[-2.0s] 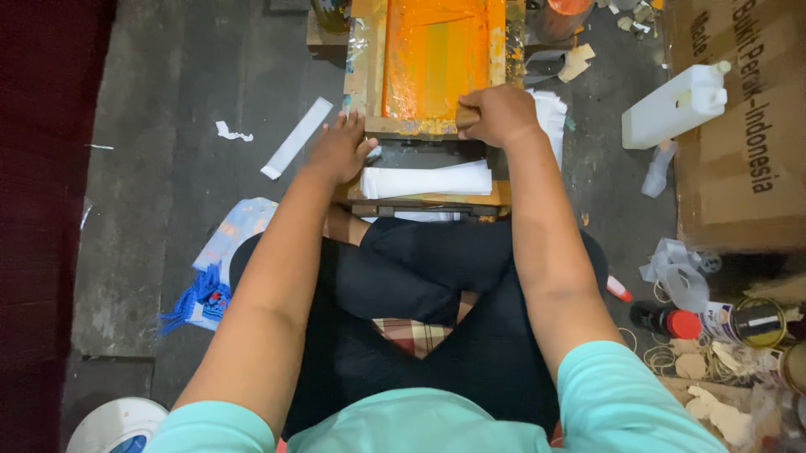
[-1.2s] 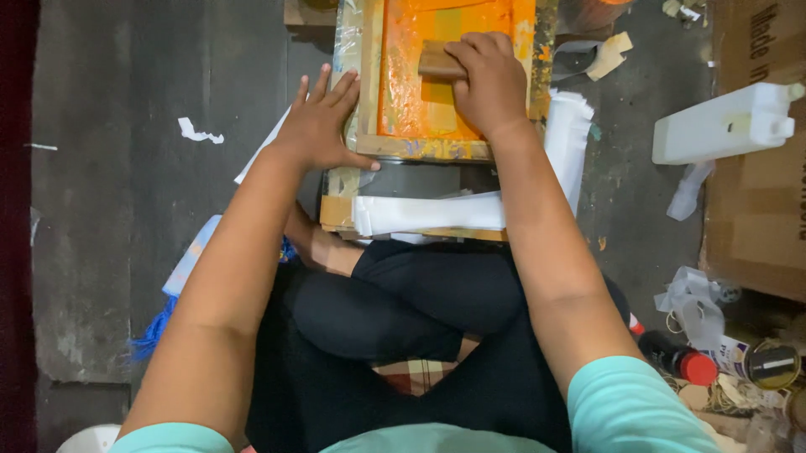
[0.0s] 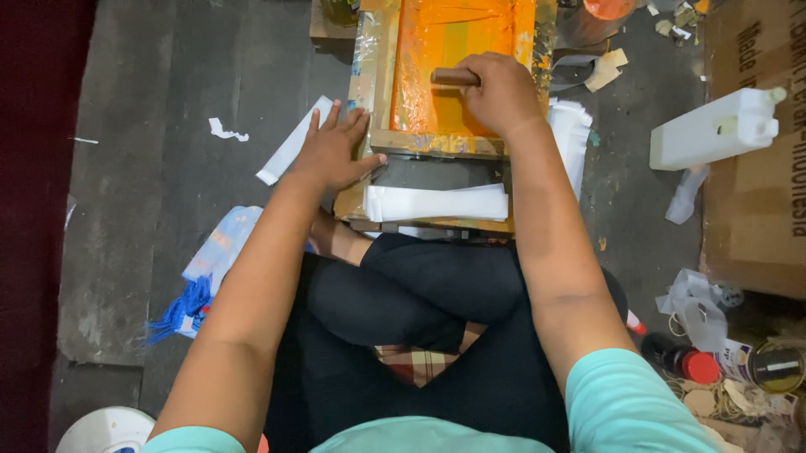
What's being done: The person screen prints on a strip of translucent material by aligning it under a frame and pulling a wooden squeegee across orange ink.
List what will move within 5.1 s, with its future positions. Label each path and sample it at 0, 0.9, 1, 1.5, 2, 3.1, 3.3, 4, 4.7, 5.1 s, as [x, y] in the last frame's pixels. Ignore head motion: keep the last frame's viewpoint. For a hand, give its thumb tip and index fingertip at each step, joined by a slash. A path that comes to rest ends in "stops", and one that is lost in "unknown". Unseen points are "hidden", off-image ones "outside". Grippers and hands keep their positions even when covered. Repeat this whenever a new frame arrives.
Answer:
wooden squeegee: [461, 78] [455, 107] [453, 117] [460, 80] [452, 74] [457, 73] [457, 78] [453, 114] [461, 85] [450, 126]
left hand: [383, 157]/[367, 112] [391, 171]/[368, 125] [388, 174]/[364, 134] [393, 163]/[365, 107] [381, 162]/[364, 91] [401, 155]/[367, 96] [400, 156]/[374, 94] [386, 164]/[383, 134] [401, 151]/[392, 105] [404, 168]/[403, 129]
right hand: [472, 87]/[456, 76] [456, 120]/[447, 97] [455, 129]/[447, 110] [466, 89]/[453, 78] [457, 88]/[457, 60] [463, 86]/[455, 61] [463, 93]/[454, 67] [461, 124]/[451, 108] [461, 98]/[455, 72] [448, 138]/[438, 126]

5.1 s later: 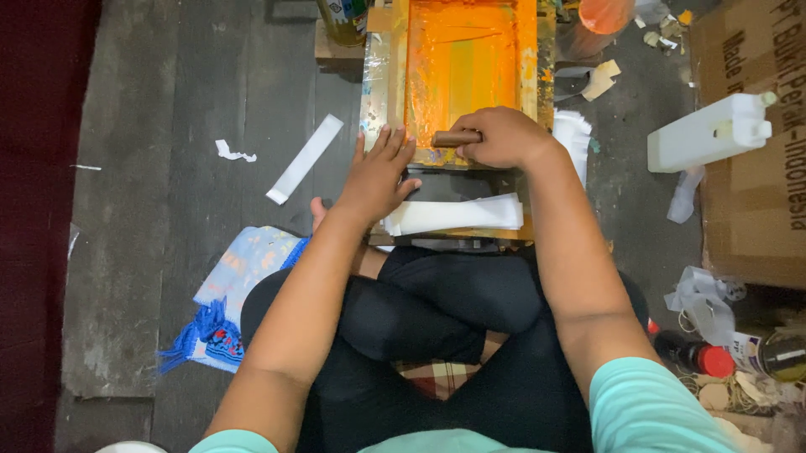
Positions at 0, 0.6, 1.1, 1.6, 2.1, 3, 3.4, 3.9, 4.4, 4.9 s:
wooden squeegee: [463, 138] [472, 85] [468, 118] [471, 100] [467, 98] [471, 93] [468, 102] [469, 132] [469, 97] [471, 140]
left hand: [417, 181]/[415, 143] [420, 172]/[407, 123] [419, 181]/[406, 130] [424, 184]/[407, 134] [421, 171]/[404, 121] [420, 172]/[406, 125] [419, 168]/[405, 124] [420, 184]/[402, 144] [422, 161]/[401, 119] [419, 177]/[401, 144]
right hand: [462, 150]/[450, 139] [482, 96]/[466, 75] [470, 127]/[459, 107] [478, 107]/[467, 97] [474, 115]/[461, 83] [480, 102]/[468, 86] [469, 114]/[461, 91] [475, 138]/[461, 132] [471, 110]/[462, 88] [472, 149]/[459, 139]

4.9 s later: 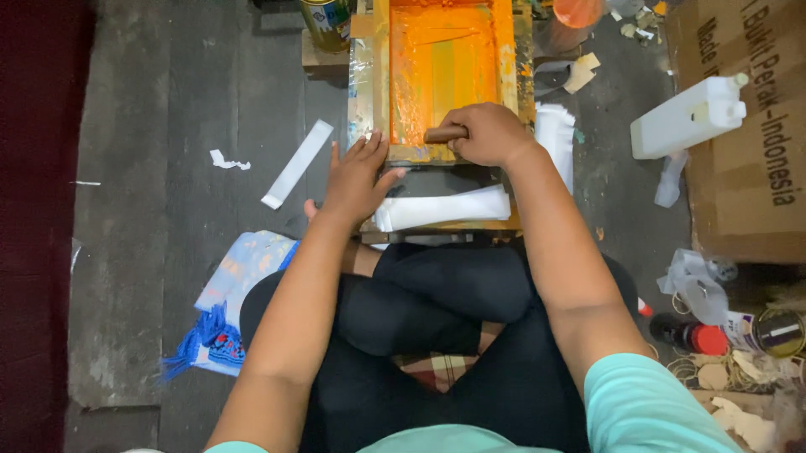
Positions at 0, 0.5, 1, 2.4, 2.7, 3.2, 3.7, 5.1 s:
wooden squeegee: [453, 133] [451, 97] [453, 111] [450, 126] [456, 120] [448, 97] [450, 136] [450, 129]
left hand: [405, 172]/[387, 141] [403, 157]/[389, 121] [401, 162]/[388, 124] [402, 170]/[385, 135] [400, 172]/[384, 139] [401, 155]/[386, 119] [396, 172]/[383, 135] [400, 172]/[383, 140]
right hand: [454, 141]/[443, 133] [461, 105]/[443, 89] [463, 117]/[444, 106] [454, 133]/[440, 119] [459, 130]/[460, 131] [454, 106]/[439, 88] [456, 151]/[440, 139] [455, 134]/[451, 135]

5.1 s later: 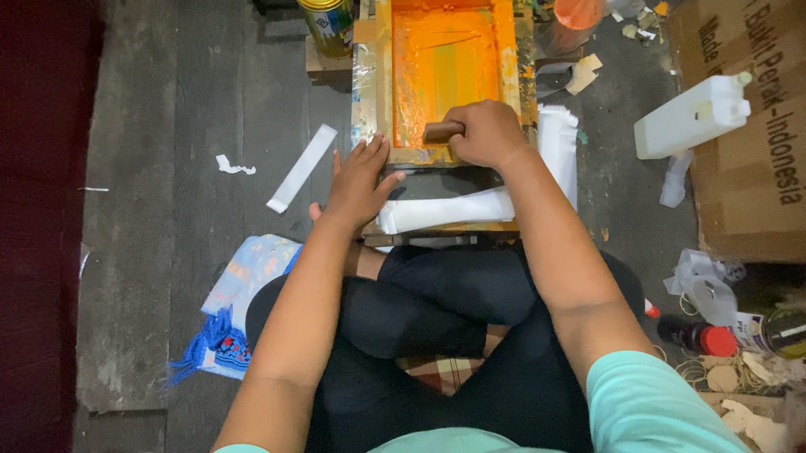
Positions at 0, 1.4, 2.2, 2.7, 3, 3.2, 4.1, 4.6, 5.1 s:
wooden squeegee: [453, 131] [458, 108] [454, 133] [458, 94] [456, 100] [454, 119] [457, 91] [455, 138] [516, 120]
left hand: [405, 174]/[387, 142] [404, 165]/[386, 134] [407, 177]/[390, 148] [406, 159]/[391, 124] [406, 157]/[390, 122] [406, 167]/[390, 130] [411, 159]/[394, 124] [408, 172]/[392, 140] [411, 165]/[400, 139]
right hand: [459, 136]/[454, 137] [463, 116]/[456, 112] [454, 138]/[455, 140] [463, 106]/[453, 89] [457, 113]/[446, 92] [457, 127]/[444, 111] [461, 105]/[450, 82] [459, 142]/[445, 127] [533, 133]/[521, 116]

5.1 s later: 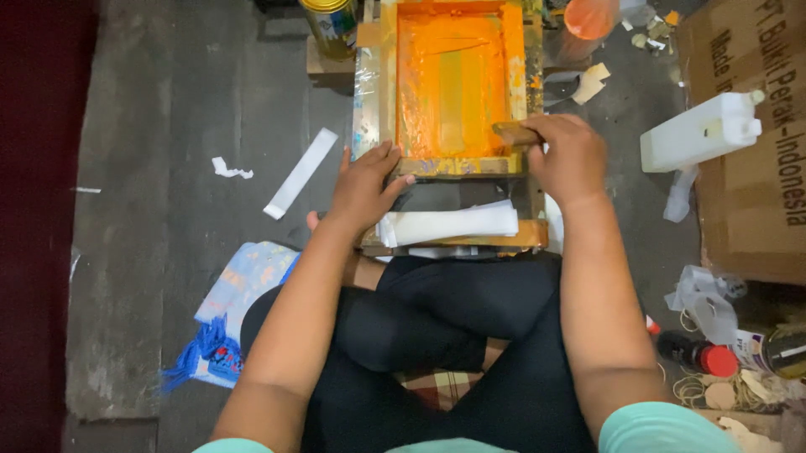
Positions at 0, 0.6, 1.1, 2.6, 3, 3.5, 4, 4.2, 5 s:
wooden squeegee: [521, 133] [515, 150] [513, 151] [547, 78] [545, 82] [531, 134] [520, 143] stops
wooden printing screen with orange ink: [452, 86] [452, 86] [455, 86] [464, 51] [464, 52] [464, 74] [458, 84] stops
translucent plastic strip: hidden hidden hidden [463, 144] [463, 144] [428, 169] [431, 156] [441, 161] [471, 171]
left hand: [413, 177]/[401, 150] [415, 179]/[402, 146] [415, 176]/[404, 146] [465, 208]/[458, 188] [440, 189]/[442, 194] [365, 162]/[355, 141] [373, 158]/[361, 139] [378, 158]/[366, 139] [409, 176]/[405, 165]
right hand: [538, 146]/[526, 129] [504, 181]/[504, 138] [484, 176]/[477, 138] [497, 111]/[513, 86] [498, 117]/[514, 91] [494, 151]/[486, 125] [436, 193]/[448, 129] [434, 182]/[440, 122] [437, 170]/[425, 157]

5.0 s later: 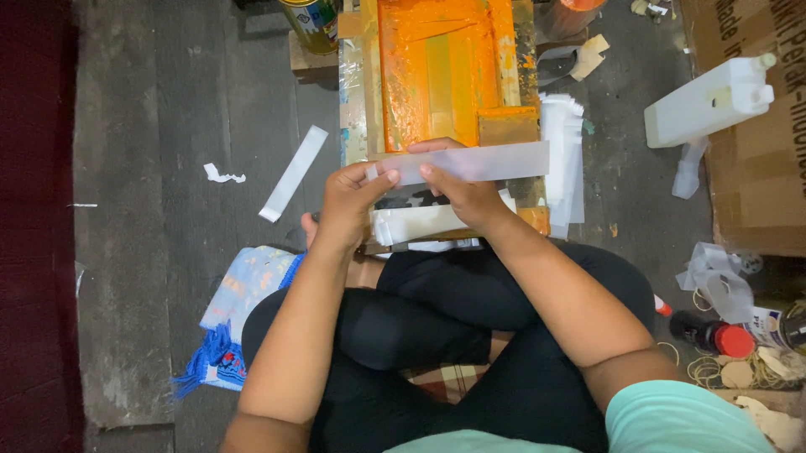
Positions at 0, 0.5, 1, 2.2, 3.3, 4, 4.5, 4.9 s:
translucent plastic strip: [460, 165] [426, 160] [389, 152] [361, 167] [406, 137] [412, 135] [419, 140] [421, 139]
left hand: [397, 173]/[392, 161] [369, 160]/[366, 158] [336, 156]/[333, 157] [406, 169]/[412, 143] [319, 141]/[337, 139] [329, 147]/[324, 146] [343, 157]/[342, 134] [346, 155]/[337, 137]
right hand: [424, 166]/[411, 152] [434, 158]/[424, 143] [447, 146]/[439, 127] [440, 155]/[430, 140] [491, 127]/[483, 112] [495, 125]/[485, 122] [485, 122]/[485, 118] [481, 128]/[490, 98]

